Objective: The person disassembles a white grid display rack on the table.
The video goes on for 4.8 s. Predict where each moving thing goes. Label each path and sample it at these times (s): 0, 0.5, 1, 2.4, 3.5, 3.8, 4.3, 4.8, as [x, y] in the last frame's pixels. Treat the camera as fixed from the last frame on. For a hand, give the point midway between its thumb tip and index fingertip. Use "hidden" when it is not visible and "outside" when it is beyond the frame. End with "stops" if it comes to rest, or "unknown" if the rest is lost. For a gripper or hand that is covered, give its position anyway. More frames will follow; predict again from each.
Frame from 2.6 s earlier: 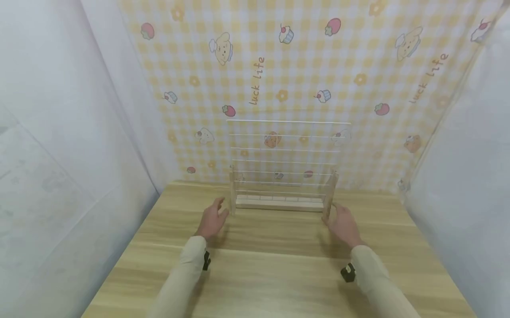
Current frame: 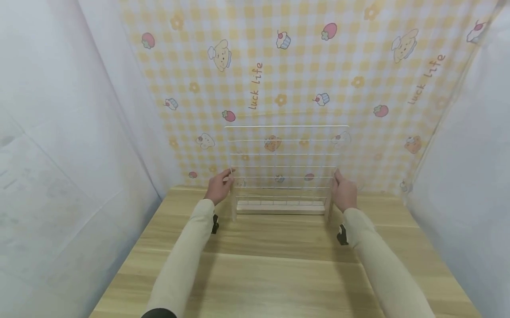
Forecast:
white wire grid panel: [283, 170] [278, 171] [271, 174] [259, 179] [257, 175] [256, 161] [257, 132] [281, 156]
wooden rack stand: [280, 207] [277, 209] [271, 212] [261, 215] stops
left hand: [231, 173] [225, 180] [218, 187] [209, 202] stops
right hand: [333, 174] [328, 172] [319, 169] [281, 152] [272, 146] [271, 129] [279, 100] [300, 123]

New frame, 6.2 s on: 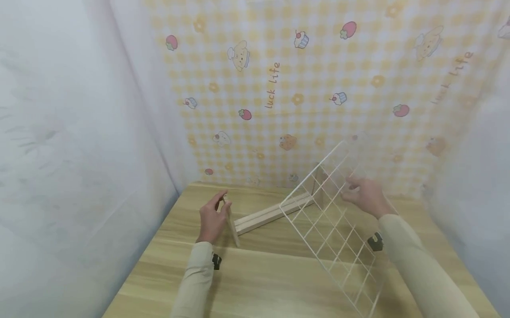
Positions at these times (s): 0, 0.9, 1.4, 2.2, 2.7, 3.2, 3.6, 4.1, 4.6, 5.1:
white wire grid panel: [347, 223] [381, 244] [385, 251] [376, 259] [372, 260] [366, 254] [361, 249] [357, 246] stops
left hand: [226, 198] [227, 198] [226, 200] [225, 209] [226, 217] [229, 223] [234, 229] [251, 240] [267, 246] [275, 249]
right hand: [344, 188] [356, 218] [357, 227] [351, 235] [348, 239] [339, 230] [334, 228] [330, 227] [327, 226] [327, 222]

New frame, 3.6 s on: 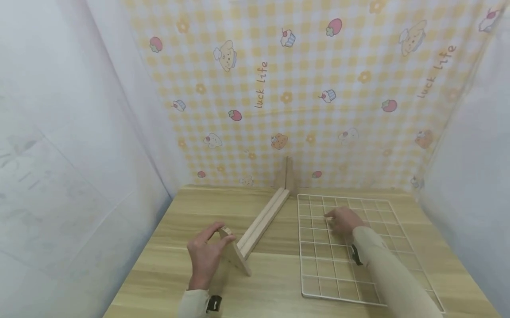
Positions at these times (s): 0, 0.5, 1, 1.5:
left hand: [227, 233] [244, 242] [260, 248] [268, 250]

